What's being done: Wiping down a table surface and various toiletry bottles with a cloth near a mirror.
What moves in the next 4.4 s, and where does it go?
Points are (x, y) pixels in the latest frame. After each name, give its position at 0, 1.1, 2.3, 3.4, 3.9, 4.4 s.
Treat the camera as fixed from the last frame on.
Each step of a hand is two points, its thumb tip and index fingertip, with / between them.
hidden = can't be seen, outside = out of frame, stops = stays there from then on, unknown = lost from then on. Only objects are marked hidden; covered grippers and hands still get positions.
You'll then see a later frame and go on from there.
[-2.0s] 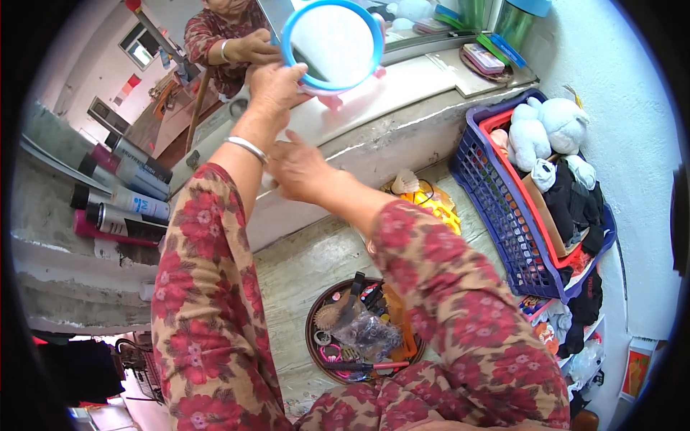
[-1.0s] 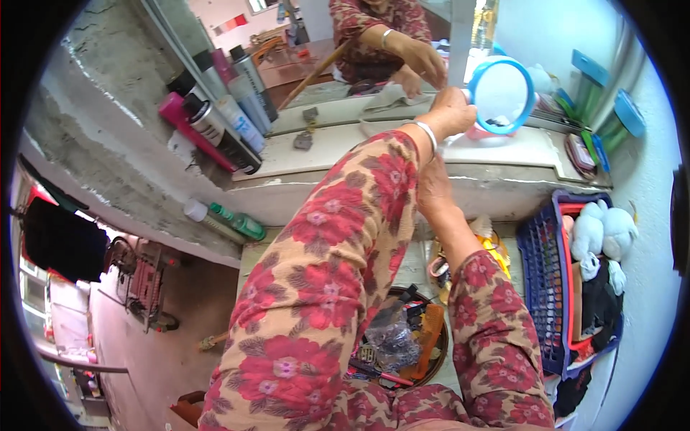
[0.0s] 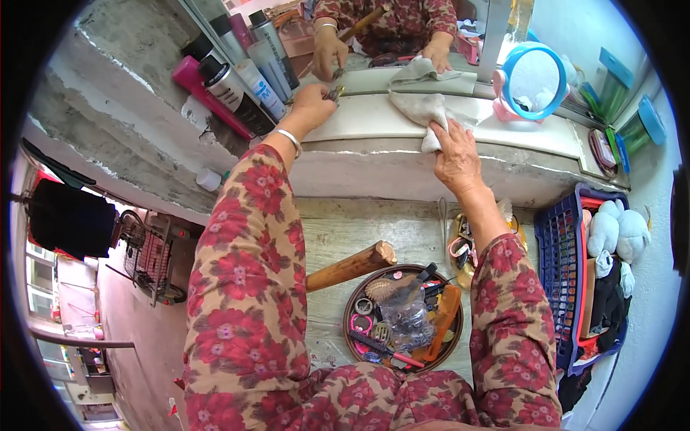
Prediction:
off-white cloth: hidden (409, 110) (446, 134) (428, 112) (393, 116) (350, 129)
small gray hair clip: (332, 95) (445, 221) hidden hidden hidden hidden
black and silver spray can: (237, 99) (237, 99) (237, 99) (237, 92) (252, 80) (413, 53)
left hand: (334, 103)/(331, 94) (442, 218)/(439, 205) (333, 185)/(335, 177) (274, 96)/(246, 105) (282, 80)/(263, 79) (434, 73)/(413, 59)

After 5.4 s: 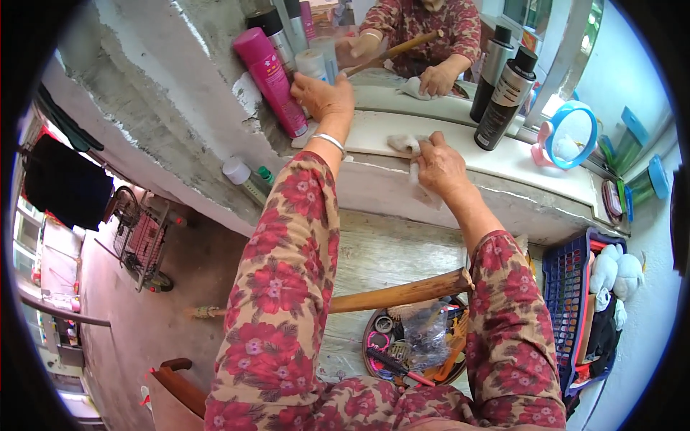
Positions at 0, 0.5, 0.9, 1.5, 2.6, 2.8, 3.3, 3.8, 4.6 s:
off-white cloth: (413, 159) (413, 163) (382, 108) (342, 74) outside (288, 26) (290, 84) (355, 51) (331, 147)
white and blue spray can: (314, 73) (346, 76) (330, 106) (303, 164) (271, 210) (271, 176) (268, 147) (286, 134) (289, 153)
pink plastic cap: (252, 45) (252, 45) (252, 45) (252, 45) (252, 45) (251, 130) (224, 161) (224, 161) hidden
left hand: (344, 75)/(297, 71) (355, 83)/(331, 70) (389, 109)/(374, 90) (331, 153)/(320, 128) (293, 210)/(294, 182) (295, 162)/(296, 142) (294, 128)/(298, 117) (311, 120)/(302, 102) (317, 147)/(308, 118)
right hand: (423, 157)/(424, 151) (424, 153)/(425, 150) (396, 83)/(401, 73) (354, 44)/(362, 52) outside (325, 7)/outside (291, 55)/(304, 43) (387, 38)/(388, 29) (332, 110)/(330, 82)

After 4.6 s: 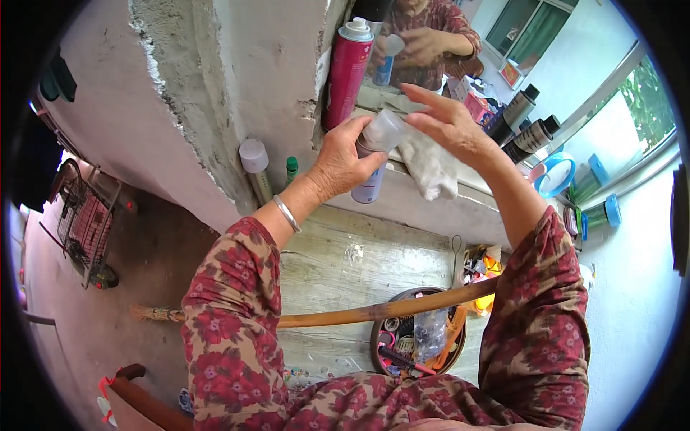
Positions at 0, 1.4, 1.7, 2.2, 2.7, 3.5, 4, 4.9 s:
white and blue spray can: (375, 156) (514, 156) (517, 186) stops
pink spray can: (346, 78) (346, 78) (346, 78) (346, 68) (360, 75) (331, 227) (386, 229) (426, 249)
tall silver spray can with black cap: (372, 16) (372, 16) (372, 16) (372, 16) (361, 25) (451, 132) (488, 224) (473, 259)
left hand: (383, 152)/(376, 119) (500, 169)/(495, 125) (468, 154)/(460, 114) (369, 106)/(327, 76) (377, 93)/(340, 78) (346, 244)/(326, 220) (388, 248)/(378, 223) (413, 262)/(415, 235)
right hand: (412, 122)/(407, 91) (519, 192)/(519, 176) (496, 179)/(496, 169) (380, 23)/(395, 13) (362, 19)/(368, 26) (474, 82)/(460, 65) (495, 223)/(492, 206) (475, 262)/(485, 245)

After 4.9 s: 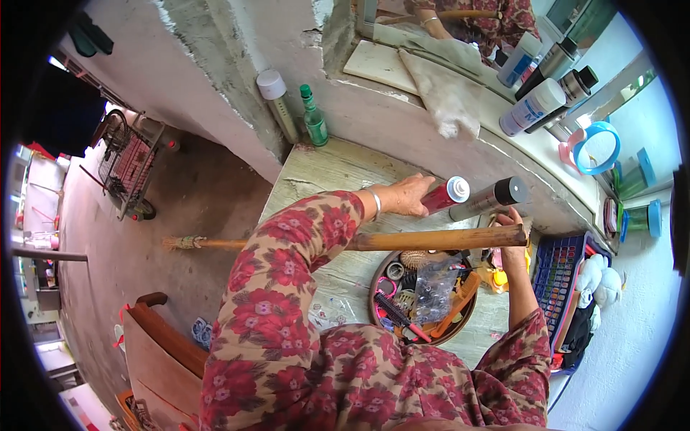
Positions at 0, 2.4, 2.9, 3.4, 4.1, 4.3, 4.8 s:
pink spray can: (442, 196) (459, 207) stops
long wooden-handled broom: (364, 241) hidden (127, 72) (146, 44) (132, 69) (119, 218) (119, 218)
right hand: (496, 224)/(510, 208) (335, 324)/(336, 312) (317, 313)/(320, 304) (277, 280)/(283, 272) (251, 247)/(257, 238) (237, 245)/(242, 240) (272, 268)/(277, 267)

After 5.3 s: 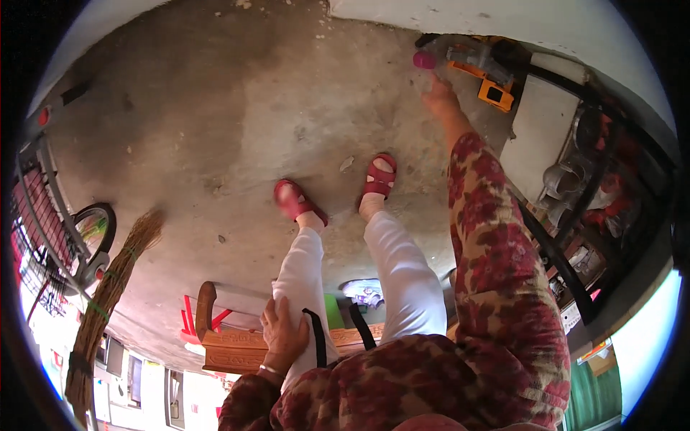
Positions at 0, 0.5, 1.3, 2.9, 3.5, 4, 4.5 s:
pink plastic cap: (425, 60) (396, 86) (308, 351) hidden hidden hidden hidden
left hand: (306, 321)/(284, 297) (311, 328)/(289, 304) (294, 300)/(281, 272) unknown
right hand: (425, 93)/(436, 70) (396, 89)/(399, 84) (304, 326)/(287, 301) unknown

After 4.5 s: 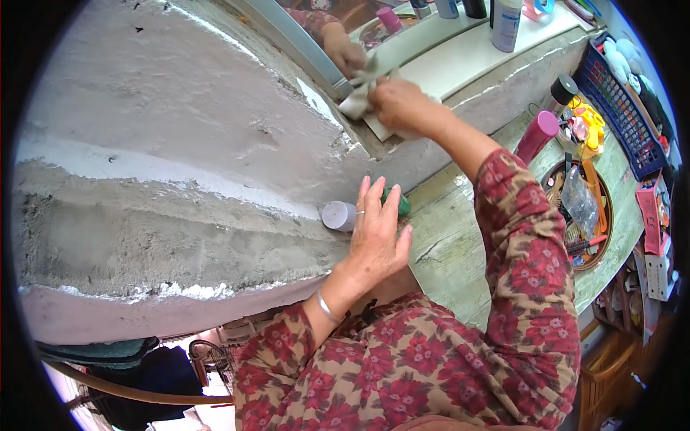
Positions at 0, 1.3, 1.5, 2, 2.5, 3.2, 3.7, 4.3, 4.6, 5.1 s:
off-white cloth: (362, 99) (342, 86) (337, 89) (280, 36) (353, 112) (357, 109) (404, 152) (424, 161) (355, 111) (349, 100)
green glass bottle: (400, 204) (400, 204) (400, 204) (400, 204) (400, 204) (400, 206) (439, 227) (439, 238) (458, 262) (450, 277)
right hand: (383, 107)/(381, 104) (358, 91)/(358, 91) (357, 94)/(356, 93) (290, 30)/(280, 27) (379, 118)/(375, 114) (369, 115)/(367, 112) (383, 138)/(383, 135) (391, 147)/(391, 141) (376, 133)/(373, 128) (362, 102)/(351, 94)

